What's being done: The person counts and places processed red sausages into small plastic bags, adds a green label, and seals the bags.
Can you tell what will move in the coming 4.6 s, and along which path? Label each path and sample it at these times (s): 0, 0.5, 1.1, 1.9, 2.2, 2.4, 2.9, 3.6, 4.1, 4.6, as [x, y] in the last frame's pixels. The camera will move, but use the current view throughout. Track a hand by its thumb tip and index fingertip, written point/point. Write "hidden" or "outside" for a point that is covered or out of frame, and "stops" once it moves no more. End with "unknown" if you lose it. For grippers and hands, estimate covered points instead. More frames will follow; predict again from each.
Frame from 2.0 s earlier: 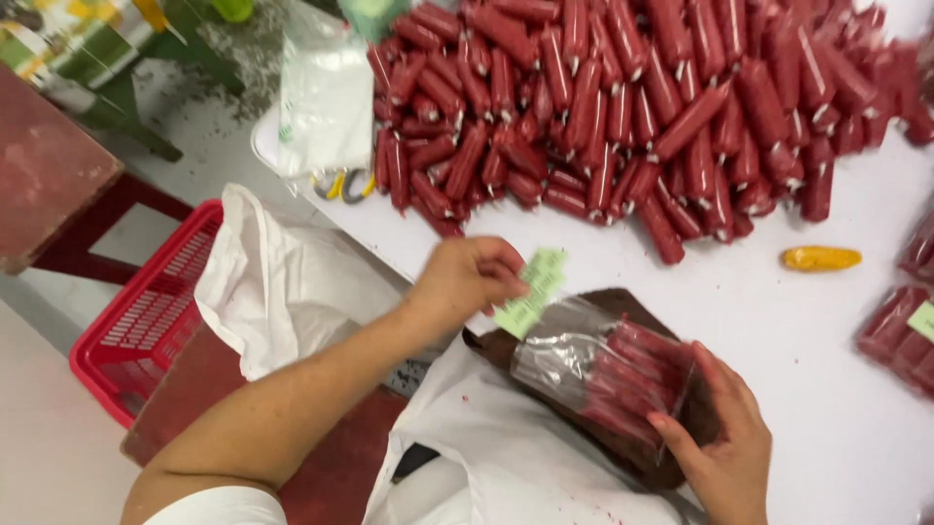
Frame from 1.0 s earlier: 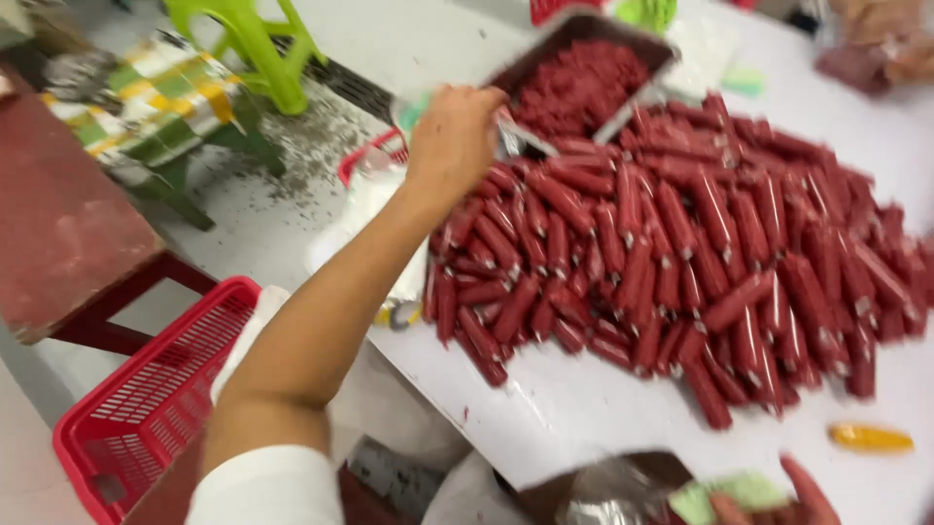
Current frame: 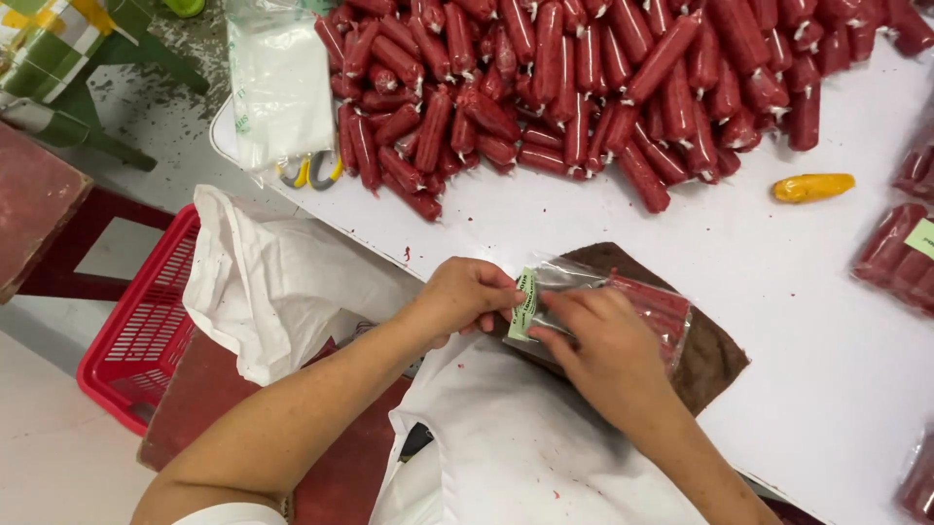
clear plastic bag of red sausages: [620, 309] [611, 313] [614, 328] [629, 334] [616, 330] [613, 330] [611, 334] [667, 325] [705, 338] [683, 353]
green paper label: [524, 305] [495, 273] [581, 321] [638, 330] [638, 329] [633, 328] [627, 328] hidden hidden hidden
left hand: [520, 296]/[513, 299] [494, 270]/[486, 279] [582, 316]/[568, 316] [627, 326]/[603, 334] [572, 332]/[565, 331] [590, 330]/[570, 326] [551, 320]/[538, 316] [619, 373]/[634, 257] [652, 337]/[675, 307] [633, 344]/[645, 321]
right hand: [541, 330]/[550, 303] [557, 313]/[562, 311] [636, 380]/[689, 297] [613, 386]/[642, 306] [610, 394]/[631, 309] [591, 388]/[603, 304] [645, 283]/[634, 259] [768, 340]/[751, 337] [711, 356]/[723, 345] [735, 379]/[754, 368]

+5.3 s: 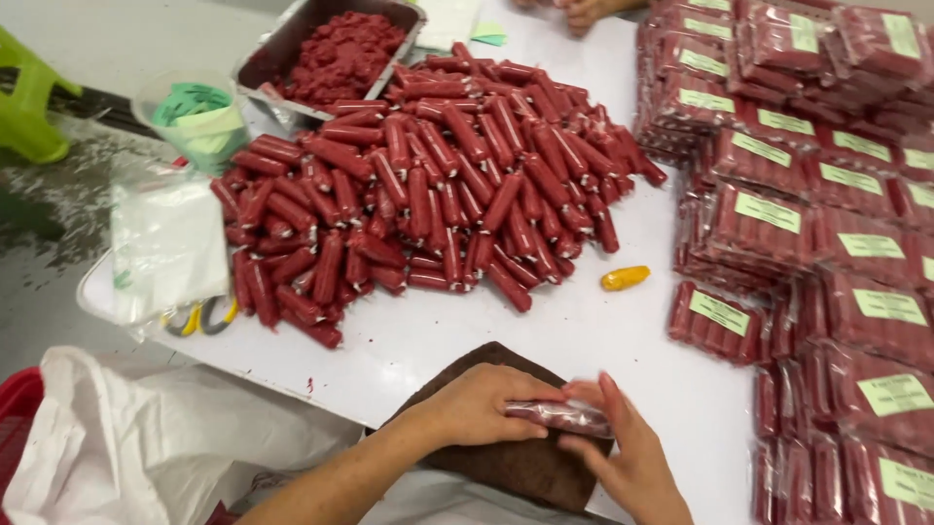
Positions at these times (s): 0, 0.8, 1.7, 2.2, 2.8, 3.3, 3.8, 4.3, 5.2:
clear plastic bag of red sausages: [558, 417] [748, 322] [719, 317] stops
green paper label: hidden [763, 307] [727, 309] stops
small clear plastic bag: hidden hidden hidden [152, 246] [582, 423] [628, 446] [715, 405] [603, 420] [625, 397]
red sausage: [501, 201] [501, 201] [501, 201] [501, 201] [501, 201] [502, 196] [535, 396] [530, 408] [530, 408]
left hand: [541, 435]/[565, 396] [737, 308]/[692, 322] [571, 372]/[600, 346] [187, 305]/[186, 309] [575, 477]/[570, 446] [509, 227]/[510, 193] [521, 424]/[532, 410] [594, 210]/[562, 180] [503, 258]/[492, 231]
right hand: [562, 451]/[597, 373] [669, 460]/[715, 426] unknown

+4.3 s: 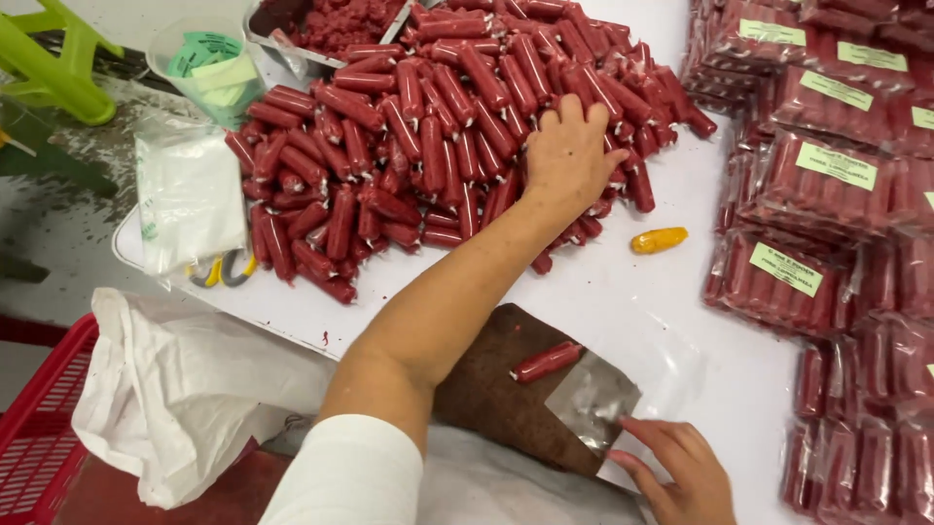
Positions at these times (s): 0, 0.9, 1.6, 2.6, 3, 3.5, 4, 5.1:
small clear plastic bag: [625, 382] [652, 360] [647, 353] [645, 350] [644, 359] [640, 353] [646, 363] [603, 363]
red sausage: [547, 362] [547, 362] [547, 362] [547, 362] [547, 362] [552, 366] [539, 325] hidden
red sausage: [572, 127] [572, 127] [572, 127] [572, 127] [572, 127] [553, 347] [528, 317] hidden
red sausage: [534, 176] [534, 176] [555, 199] [541, 335] [541, 335] [545, 340] hidden hidden
red sausage: [502, 204] [502, 204] [502, 204] [502, 204] [507, 212] [550, 322] hidden hidden
left hand: [628, 155]/[594, 122] [525, 209]/[514, 180] [528, 205]/[548, 182] [516, 259]/[531, 242] [527, 252]/[518, 202] [540, 364]/[562, 328] [528, 343]/[552, 291] [556, 403]/[562, 363]
right hand: [616, 458]/[622, 422] [634, 432]/[608, 406] [628, 436]/[610, 418] [618, 428]/[610, 410] [622, 430]/[610, 414] [622, 434]/[605, 414] [618, 442]/[610, 396] [564, 419]/[572, 335]

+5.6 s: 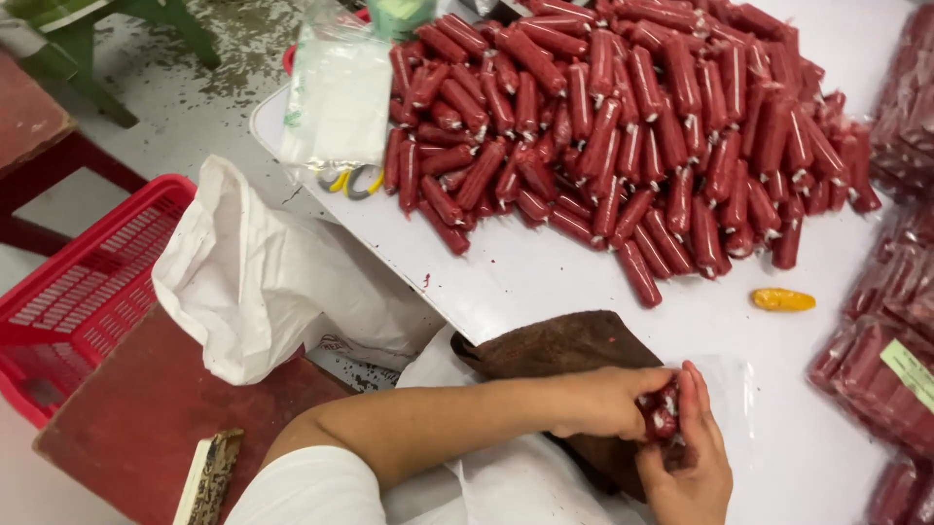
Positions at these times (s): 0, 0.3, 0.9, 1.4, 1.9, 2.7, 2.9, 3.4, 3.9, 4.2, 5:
small clear plastic bag: [712, 405] [688, 388] [665, 370] [669, 373] [633, 374] [624, 373] [671, 380] [707, 379] [703, 382] [672, 388] [690, 402]
red sausage: hidden hidden [666, 398] [651, 412] [653, 422] [639, 425] [656, 429] hidden hidden hidden hidden
red sausage: hidden hidden [672, 382] [664, 392] [651, 398] [636, 402] hidden hidden hidden hidden hidden
red sausage: hidden hidden [675, 364] [673, 361] [666, 364] [657, 369] [677, 369] hidden hidden hidden hidden
red sausage: hidden [687, 370] [699, 343] [694, 339] [668, 343] [669, 344] [691, 345] hidden hidden hidden hidden
red sausage: [441, 201] [441, 201] [441, 201] [441, 201] [441, 201] [583, 362] [659, 386] hidden hidden hidden hidden
left hand: [646, 434]/[691, 389] [619, 409]/[654, 376] [659, 394]/[688, 367] [661, 391]/[664, 385] [531, 294]/[541, 264] [582, 369]/[587, 348] [650, 393]/[663, 385] [662, 393]/[665, 396] [618, 371]/[614, 372] [581, 421]/[583, 428] [690, 426]/[687, 408]
right hand: [651, 453]/[682, 372] [621, 445]/[633, 359] [727, 406]/[729, 388] [704, 404]/[718, 381] [693, 404]/[701, 373] [686, 407]/[714, 369] [702, 408]/[740, 371] [780, 369]/[765, 322] [656, 404]/[659, 350] [641, 384]/[644, 367] [656, 478]/[650, 470]

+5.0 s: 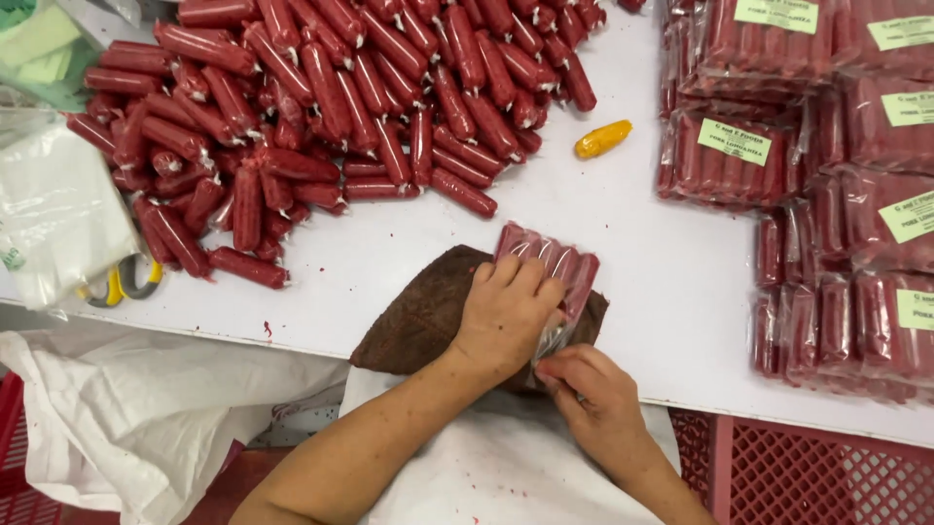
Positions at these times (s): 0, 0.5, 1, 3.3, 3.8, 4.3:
small clear plastic bag: [546, 289] [529, 305] [522, 311] hidden hidden [453, 274]
small yellow cutter: [603, 139] [603, 139] [608, 133] hidden [576, 185] [576, 185]
left hand: [561, 308]/[545, 296] [499, 326]/[514, 312] [587, 161]/[602, 147] [30, 10]/[41, 19] [29, 25]/[36, 20] outside
right hand: [547, 375]/[540, 371] [506, 370]/[497, 349] [487, 371]/[485, 302] unknown

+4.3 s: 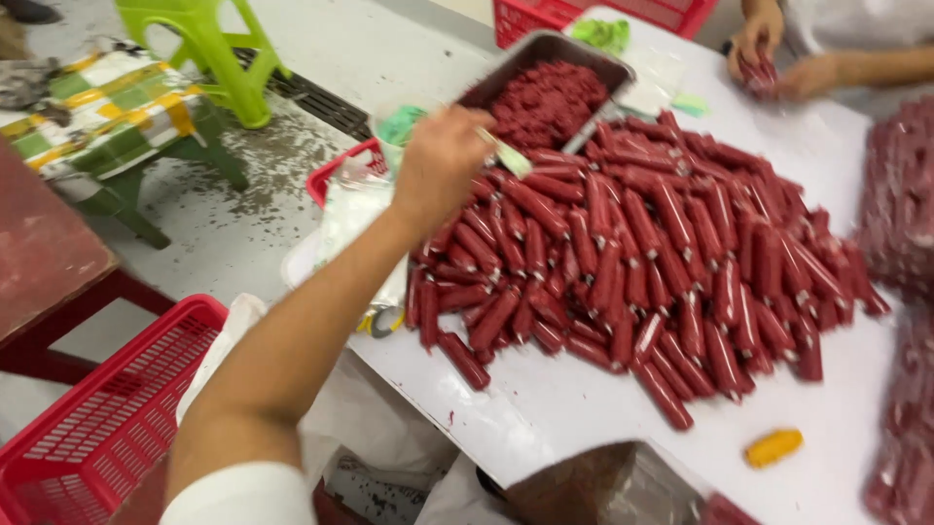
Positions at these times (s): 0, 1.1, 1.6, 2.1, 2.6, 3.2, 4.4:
small clear plastic bag: [674, 499] outside outside outside outside outside outside
green paper label: [508, 155] [625, 504] outside outside outside outside hidden
left hand: [485, 154]/[489, 153] [620, 504]/[612, 506] outside outside outside outside outside

